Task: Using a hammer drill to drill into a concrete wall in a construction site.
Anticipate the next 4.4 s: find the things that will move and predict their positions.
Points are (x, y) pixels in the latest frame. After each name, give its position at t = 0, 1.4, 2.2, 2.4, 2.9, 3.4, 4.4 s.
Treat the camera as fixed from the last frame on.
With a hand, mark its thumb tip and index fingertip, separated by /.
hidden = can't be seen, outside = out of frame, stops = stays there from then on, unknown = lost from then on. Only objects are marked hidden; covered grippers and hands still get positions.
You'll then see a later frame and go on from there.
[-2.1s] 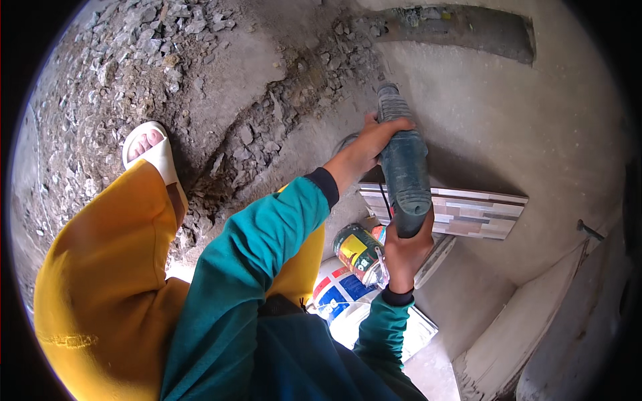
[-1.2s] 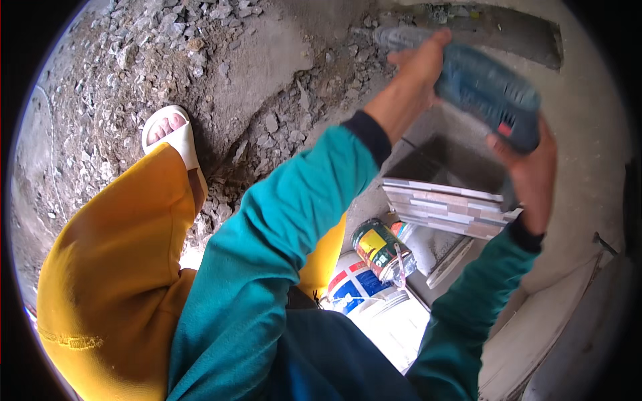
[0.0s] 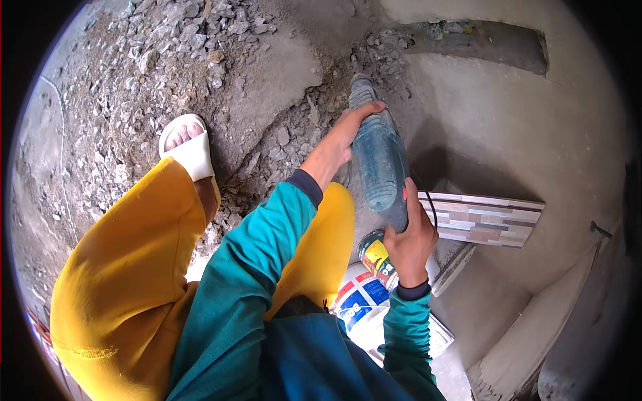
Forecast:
blue-green corded hammer drill: (379, 155) (420, 194) (433, 195) (434, 211) (451, 195) (425, 215) (395, 209)
left hand: (378, 104)/(382, 117) (414, 150)/(374, 146) (414, 146)/(380, 156) (423, 162)/(384, 167) (444, 150)/(410, 161) (419, 170)/(400, 171) (407, 181)/(372, 167)
right hand: (394, 223)/(408, 180) (430, 257)/(453, 229) (457, 255)/(478, 225) (455, 275)/(478, 247) (462, 255)/(487, 230) (422, 267)/(439, 254) (394, 249)/(399, 244)

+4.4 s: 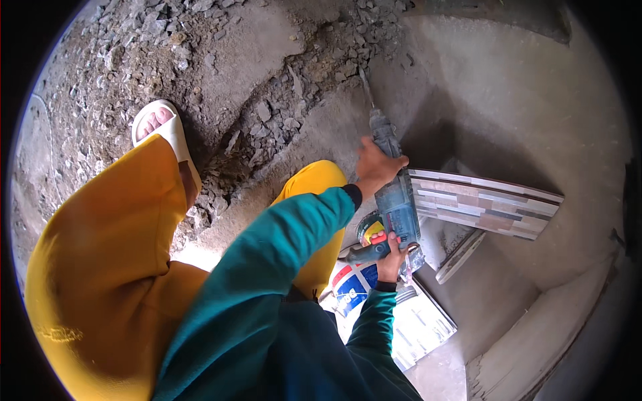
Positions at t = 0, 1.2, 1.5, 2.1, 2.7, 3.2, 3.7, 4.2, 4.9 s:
blue-green corded hammer drill: (393, 190) (499, 110) (454, 152) (442, 159) (401, 166) (468, 184) (504, 112) (505, 88) (508, 82)
left hand: (408, 159)/(368, 142) (469, 68)/(457, 87) (444, 106)/(420, 112) (436, 116)/(405, 116) (412, 144)/(376, 122) (474, 138)/(444, 133) (471, 60)/(471, 79) (458, 33)/(474, 53) (463, 36)/(459, 56)
right hand: (392, 235)/(399, 228) (531, 147)/(530, 155) (470, 194)/(471, 193) (446, 209)/(446, 206) (389, 215)/(391, 213) (461, 260)/(488, 256) (531, 170)/(543, 158) (537, 127)/(546, 124) (539, 120)/(541, 123)

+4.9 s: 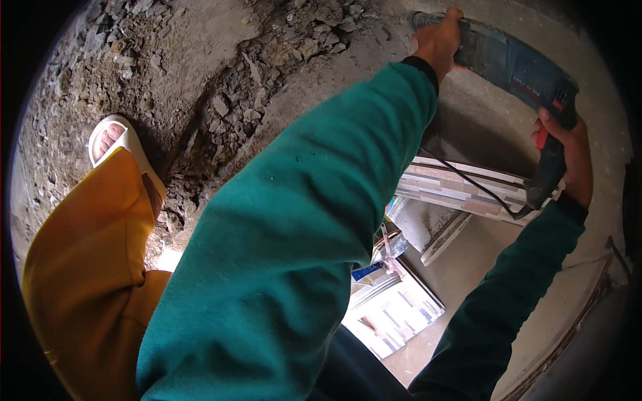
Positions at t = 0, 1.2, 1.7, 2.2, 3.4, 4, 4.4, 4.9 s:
blue-green corded hammer drill: (502, 62) (508, 33) outside (510, 38) (476, 103) (405, 143) (453, 126) (457, 73)
left hand: (449, 8)/(443, 30) outside outside outside/(445, 10) (466, 54)/(439, 57) (379, 74)/(388, 81) (427, 28)/(434, 47) outside/(425, 15)
right hand: (538, 112)/(540, 113) (541, 80)/(555, 76) unknown

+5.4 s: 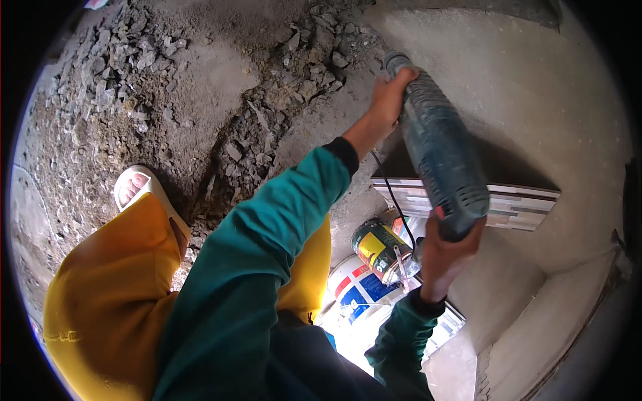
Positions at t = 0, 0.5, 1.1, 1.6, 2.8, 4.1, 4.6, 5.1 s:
blue-green corded hammer drill: (437, 140) (422, 127) (488, 51) (447, 122) (440, 121) (433, 155) (433, 154) (485, 96)
left hand: (411, 68)/(417, 81) (395, 55)/(402, 69) outside/(445, 14) (436, 64)/(390, 63) (433, 76)/(391, 68) (425, 101)/(383, 100) (426, 103)/(384, 99) (445, 50)/(410, 75)
right hand: (432, 213)/(475, 197) (423, 187)/(463, 170) (522, 102)/(529, 97) (459, 167)/(460, 164) (449, 163)/(446, 161) (431, 208)/(443, 199) (442, 209)/(446, 201) (527, 148)/(526, 145)

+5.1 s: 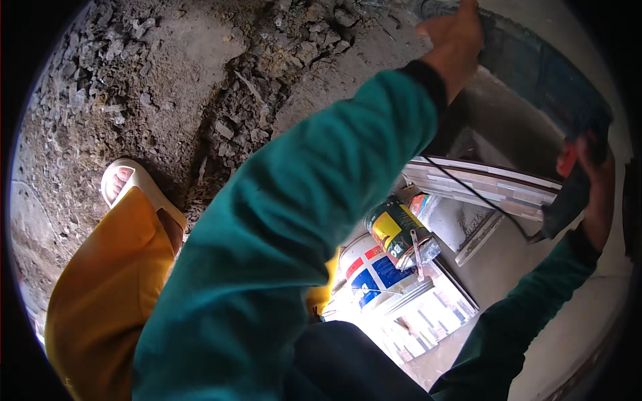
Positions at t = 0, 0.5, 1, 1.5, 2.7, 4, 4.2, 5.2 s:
blue-green corded hammer drill: (527, 68) (528, 67) (476, 122) (466, 204) (464, 203) (500, 136) (507, 131) (513, 113)
left hand: (475, 8)/(432, 35) (484, 10)/(474, 32) (446, 48)/(424, 59) (454, 119)/(425, 117) (475, 200)/(460, 156) (203, 305)/(145, 184) (164, 287)/(111, 130) (331, 202)/(313, 45)
right hand: (576, 143)/(572, 138) (571, 106)/(563, 113) (479, 199)/(500, 182) (445, 298)/(493, 285) (459, 222)/(492, 190) (525, 185)/(545, 139) (532, 175)/(550, 138) (544, 167)/(555, 117)

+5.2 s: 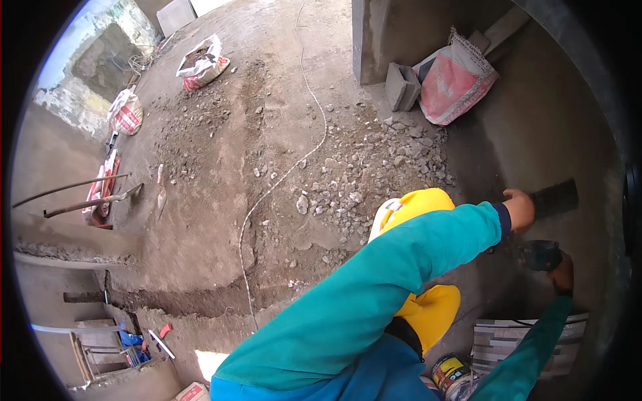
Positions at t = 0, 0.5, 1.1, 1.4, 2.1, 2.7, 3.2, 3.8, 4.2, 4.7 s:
blue-green corded hammer drill: (539, 256) (529, 253) (539, 261) (544, 265) (519, 280) (510, 264) (518, 274) (498, 252) (540, 258) (555, 204)
left hand: (513, 232)/(514, 219) (544, 272)/(540, 263) (545, 265)/(539, 257) (529, 269)/(527, 266) (512, 254)/(519, 267) (504, 239)/(506, 252) (519, 245)/(519, 255) (505, 229)/(505, 239) (536, 233)/(530, 245) (536, 189)/(537, 205)
right hand: (549, 271)/(551, 254) (548, 271)/(550, 251) (547, 275)/(551, 256) (553, 288)/(559, 268) (522, 306)/(536, 283) (510, 299)/(524, 277) (520, 319)/(537, 295) (496, 287)/(513, 260) (542, 285)/(557, 275) (560, 207)/(564, 206)

